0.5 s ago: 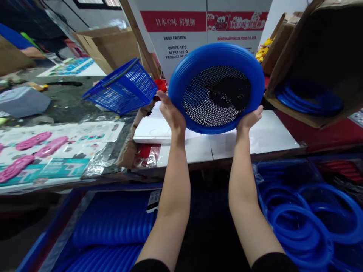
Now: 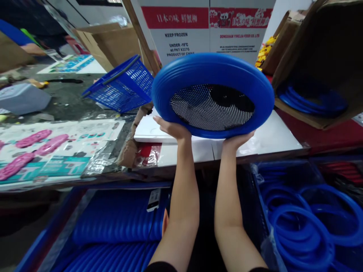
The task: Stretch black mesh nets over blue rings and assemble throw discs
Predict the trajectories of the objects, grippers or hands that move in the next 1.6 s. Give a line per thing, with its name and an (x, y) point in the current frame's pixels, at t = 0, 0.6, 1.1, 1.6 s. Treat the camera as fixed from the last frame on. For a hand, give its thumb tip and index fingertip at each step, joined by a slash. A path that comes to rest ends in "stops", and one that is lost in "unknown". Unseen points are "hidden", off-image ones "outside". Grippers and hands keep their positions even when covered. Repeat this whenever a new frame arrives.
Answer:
assembled blue throw disc with black mesh: (213, 97) (221, 174) (202, 204) (206, 186)
left hand: (156, 109)/(174, 105) (153, 114)/(175, 129) (168, 120)/(185, 138) (188, 174)/(194, 156)
right hand: (256, 128)/(244, 112) (244, 138)/(231, 139) (250, 134)/(231, 143) (248, 175)/(234, 154)

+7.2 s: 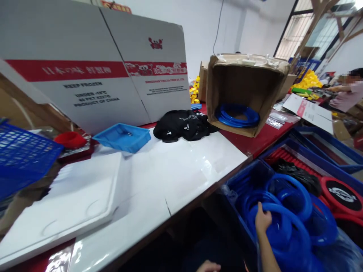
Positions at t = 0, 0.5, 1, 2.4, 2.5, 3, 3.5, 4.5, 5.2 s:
blue plastic ring: hidden hidden (180, 194) (172, 178) (172, 178) (172, 178) (174, 183) (170, 183) (164, 188)
black Throw Ball mesh net: hidden hidden hidden (182, 183) (178, 189) (179, 174) (183, 177) (178, 185) (169, 188)

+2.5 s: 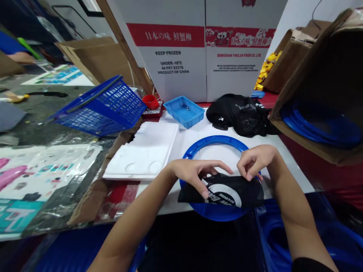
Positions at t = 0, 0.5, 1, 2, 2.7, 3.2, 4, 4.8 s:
blue plastic ring: (218, 177) (218, 177) (217, 178) (215, 179) (211, 185) stops
black Throw Ball mesh net: (222, 191) (222, 168) (224, 171) (219, 180) (211, 180) (207, 179) (212, 185) (211, 180)
left hand: (211, 194)/(230, 170) (225, 188)/(225, 170) (222, 171)/(220, 157) (210, 167)/(210, 157) (205, 169)/(218, 163) (202, 175)/(217, 165) (209, 167)/(214, 160) (204, 154)/(210, 154)
right hand: (248, 180)/(247, 176) (233, 156)/(236, 156) (232, 148)/(228, 138) unknown

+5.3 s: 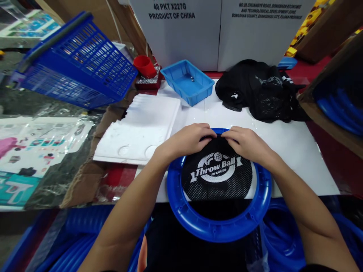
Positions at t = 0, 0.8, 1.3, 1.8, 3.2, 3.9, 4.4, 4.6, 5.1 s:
blue plastic ring: (220, 184) (219, 184) (219, 185) (219, 184) (221, 169) (221, 170) (221, 166) (223, 166) (221, 171)
black Throw Ball mesh net: (217, 170) (217, 170) (217, 169) (217, 168) (220, 161) (220, 167) (220, 164) (221, 164) (221, 167)
left hand: (210, 139)/(217, 139) (211, 141)/(218, 139) (210, 140)/(218, 139) (207, 140)/(213, 138) (222, 189)/(224, 184) (218, 206)/(222, 209) (217, 205)/(221, 209) (216, 206)/(221, 209) (210, 180)/(209, 174)
right hand: (228, 138)/(219, 138) (228, 137)/(218, 136) (230, 138)/(219, 137) (230, 138)/(221, 136) (230, 184)/(222, 178) (234, 204)/(226, 207) (234, 206)/(225, 209) (236, 207)/(227, 211) (232, 214)/(227, 212)

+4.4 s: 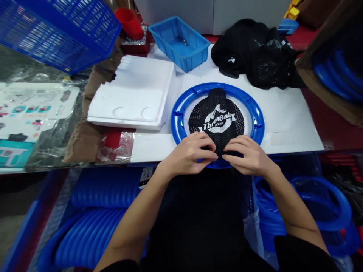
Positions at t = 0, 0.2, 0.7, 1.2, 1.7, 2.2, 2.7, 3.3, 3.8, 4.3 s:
blue plastic ring: (218, 125) (219, 124) (218, 127) (224, 163) (219, 162) (220, 161) (220, 161) (221, 161) (221, 161) (219, 158)
black Throw Ball mesh net: (217, 122) (217, 123) (218, 124) (222, 154) (217, 151) (217, 147) stops
left hand: (214, 157)/(218, 161) (214, 158)/(219, 161) (208, 135)/(206, 130) (212, 141)/(222, 135) (220, 125)/(218, 123) (210, 113)/(210, 113) (209, 114)/(213, 114) (209, 115)/(213, 114) (209, 113)/(213, 114) (206, 115)/(208, 114)
right hand: (230, 159)/(222, 160) (232, 159)/(224, 163) (228, 164)/(223, 164) (233, 134)/(230, 134) (223, 119)/(220, 121) (220, 111)/(214, 114) (223, 111)/(213, 114) (226, 112)/(214, 115) (227, 111)/(215, 115) (228, 111)/(218, 111)

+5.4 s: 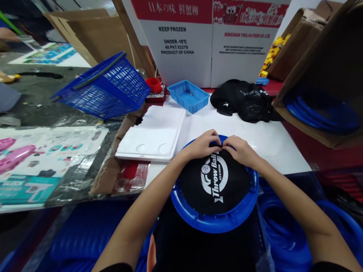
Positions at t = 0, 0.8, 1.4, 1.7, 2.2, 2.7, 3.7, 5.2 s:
blue plastic ring: (215, 184) (215, 180) (215, 179) (215, 179) (225, 178) (227, 181) (225, 184) (224, 184)
black Throw Ball mesh net: (214, 180) (215, 173) (216, 172) (217, 171) (225, 171) (227, 175) (224, 175) (224, 177)
left hand: (221, 148)/(222, 147) (215, 139)/(220, 140) (215, 139)/(220, 140) (217, 140)/(221, 139) (215, 160)/(207, 148) (209, 144)/(208, 145) (206, 144)/(206, 143) (217, 155)/(219, 148)
right hand: (225, 146)/(223, 147) (223, 136)/(218, 137) (223, 136)/(218, 139) (230, 139)/(221, 139) (224, 149)/(220, 144) (231, 145)/(232, 143) (232, 142)/(233, 144) (229, 148)/(224, 145)

